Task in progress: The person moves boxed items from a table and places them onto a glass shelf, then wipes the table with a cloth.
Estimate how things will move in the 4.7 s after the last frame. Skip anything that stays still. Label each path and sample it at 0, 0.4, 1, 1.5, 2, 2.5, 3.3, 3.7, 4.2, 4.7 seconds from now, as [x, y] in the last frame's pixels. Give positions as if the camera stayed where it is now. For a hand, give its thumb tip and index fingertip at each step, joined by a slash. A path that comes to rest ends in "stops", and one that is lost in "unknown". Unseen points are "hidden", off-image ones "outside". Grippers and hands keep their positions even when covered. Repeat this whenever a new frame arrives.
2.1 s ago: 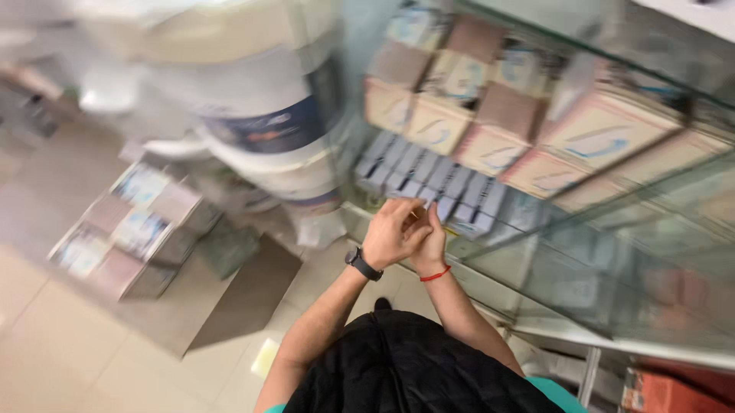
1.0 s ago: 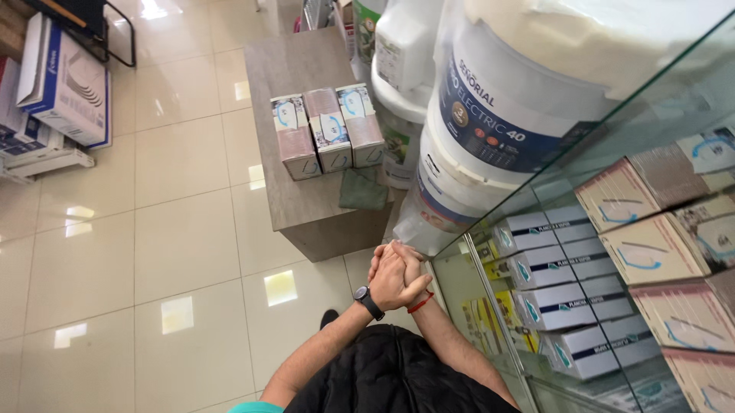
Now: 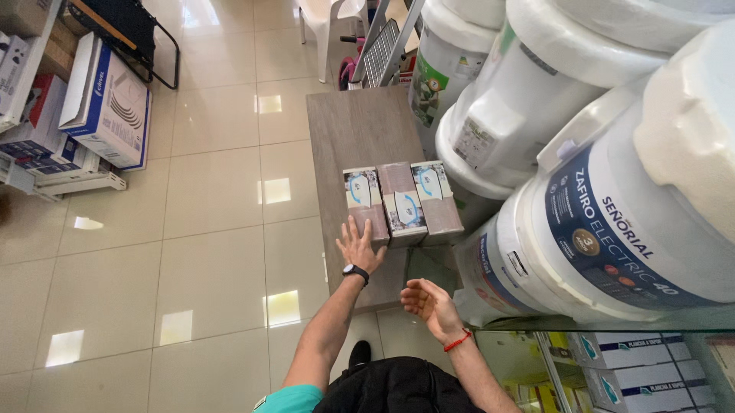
pink and cream iron box: [365, 204] [359, 205] [349, 199] [346, 209] [329, 211] [342, 218] [511, 311] outside outside outside
left hand: [386, 248]/[369, 217] [387, 241]/[363, 218] [374, 238]/[352, 215] [358, 254]/[338, 220] [345, 246]/[313, 219] [345, 265]/[314, 227] [446, 372]/[468, 289] outside/[572, 361] outside outside
right hand: [422, 279]/[407, 284] [400, 263]/[388, 266] [399, 268]/[386, 271] [399, 270]/[387, 274] [394, 270]/[384, 273] [387, 264]/[378, 264] [536, 343]/[519, 303] outside outside outside

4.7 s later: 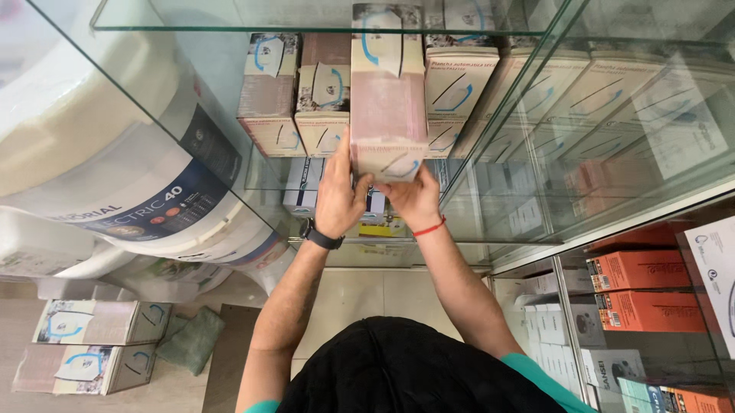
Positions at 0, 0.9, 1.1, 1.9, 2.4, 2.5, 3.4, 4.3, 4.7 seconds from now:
pink and cream iron box: [388, 98] [386, 67] [380, 98] stops
pink and cream iron box: [80, 368] [80, 368] [80, 368] [80, 368] [80, 368] [80, 368] [94, 353] [70, 383] [59, 392]
left hand: [369, 174]/[346, 126] [364, 119]/[350, 86] [409, 229]/[396, 200] [286, 310]/[283, 321] [202, 355]/[178, 350] [178, 369]/[158, 369] [160, 399]/[140, 405] [158, 371]/[84, 398] [130, 383]/[73, 409]
right hand: [420, 155]/[398, 147] [379, 219]/[363, 224] [372, 220]/[354, 228] [233, 329]/[231, 334] [159, 375]/[168, 362] [150, 382]/[160, 365] [152, 354]/[157, 317] [168, 356]/[174, 352] [185, 338]/[193, 333]

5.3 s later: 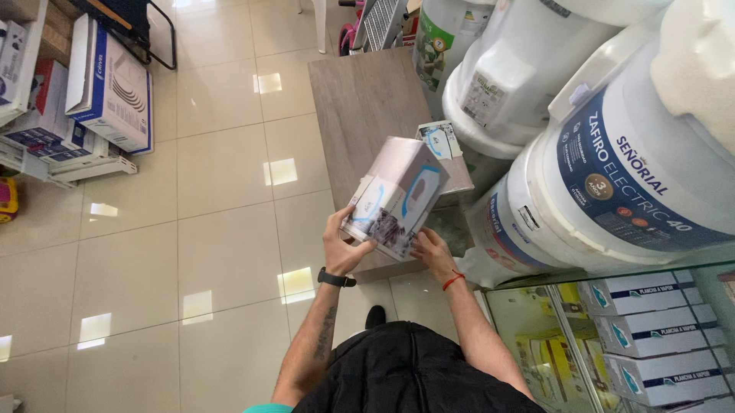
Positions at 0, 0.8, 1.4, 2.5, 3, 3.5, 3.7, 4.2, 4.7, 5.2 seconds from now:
pink and cream iron box: [396, 197] [626, 302] outside outside stops
pink and cream iron box: [446, 158] [446, 158] [446, 158] [446, 158] [446, 158] [446, 158] [446, 158] [439, 151] [439, 153] [422, 163]
left hand: [374, 241]/[353, 203] [510, 345]/[516, 247] [692, 361]/[724, 313] outside [601, 347]/[599, 320] [521, 288]/[519, 269] [491, 259]/[488, 233] [397, 228]/[388, 200] [384, 230]/[374, 205] [377, 220]/[364, 194]
right hand: [414, 230]/[414, 226] [559, 318]/[558, 282] outside [716, 366]/[704, 344] [573, 287]/[558, 271] [483, 246]/[489, 238] [457, 227]/[473, 219] [430, 187]/[461, 161] [433, 184]/[462, 157] [427, 195]/[455, 167]

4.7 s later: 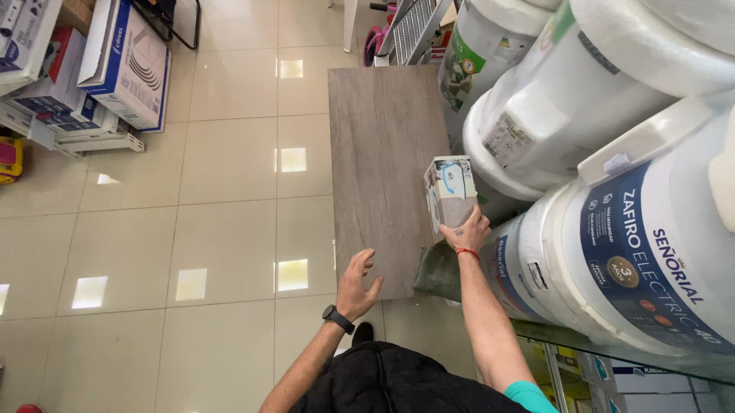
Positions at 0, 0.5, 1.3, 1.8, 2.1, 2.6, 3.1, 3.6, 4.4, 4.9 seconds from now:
pink and cream iron box: [451, 195] [431, 210] [459, 317] [587, 371] outside outside outside outside outside outside
left hand: [380, 277]/[374, 249] [374, 267]/[364, 239] [406, 323]/[416, 226] [502, 390]/[512, 285] outside/[602, 344] outside outside outside outside outside
right hand: [440, 226]/[476, 202] [432, 243]/[466, 218] [487, 358]/[504, 296] [619, 407]/[677, 385] outside outside outside outside outside outside

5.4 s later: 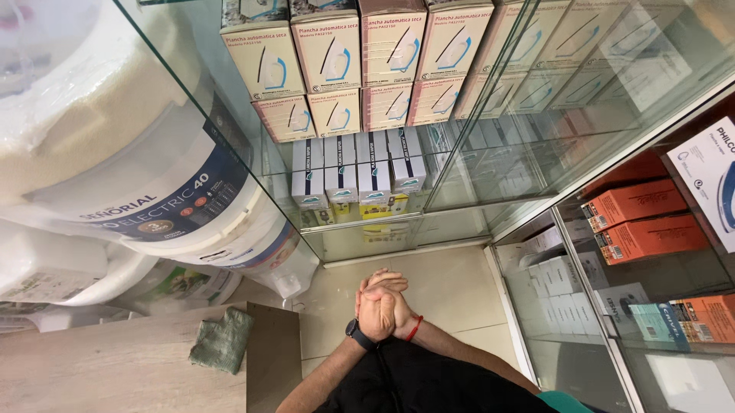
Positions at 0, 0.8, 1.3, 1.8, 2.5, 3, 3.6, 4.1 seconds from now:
left hand: [362, 305]/[354, 315] [382, 290]/[400, 285] [391, 295]/[405, 288] [393, 299]/[405, 289] [393, 296]/[404, 288] [399, 291]/[400, 272] [306, 93]/[255, 50] [288, 75]/[226, 21]
right hand: [371, 284]/[353, 288] [369, 279]/[350, 284] [372, 277]/[353, 281] [373, 273]/[353, 277] [379, 266]/[357, 269] [382, 259]/[360, 262] [378, 235]/[360, 240] [364, 195]/[352, 204]

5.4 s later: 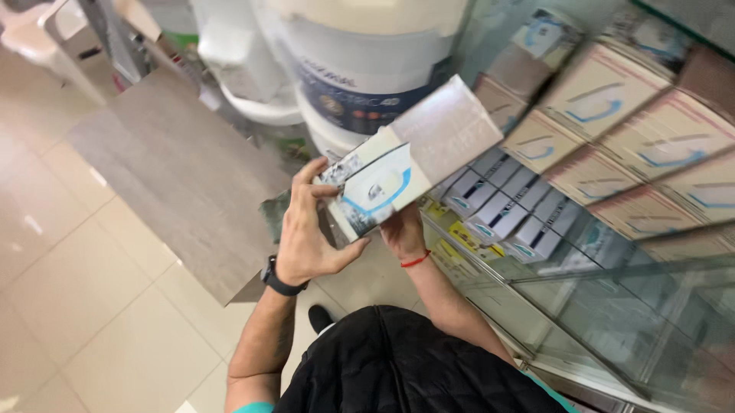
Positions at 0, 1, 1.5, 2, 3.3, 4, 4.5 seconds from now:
pink and cream iron box: [408, 161] [222, 219] [230, 226] [243, 231] [241, 238] [244, 241] [250, 236]
green cloth: [276, 213] [288, 216] [289, 221] [298, 183] [250, 212] [256, 210] [293, 207]
left hand: [369, 237]/[335, 188] [233, 266]/[190, 246] [243, 266]/[202, 251] [241, 274]/[207, 245] [228, 275]/[214, 266] [230, 275]/[219, 266] [233, 274]/[220, 269]
right hand: [413, 186]/[396, 171] [293, 234]/[290, 212] [299, 230]/[293, 211] [297, 188]/[305, 174] [262, 220]/[243, 212] [256, 226]/[250, 201] [292, 197]/[286, 206]

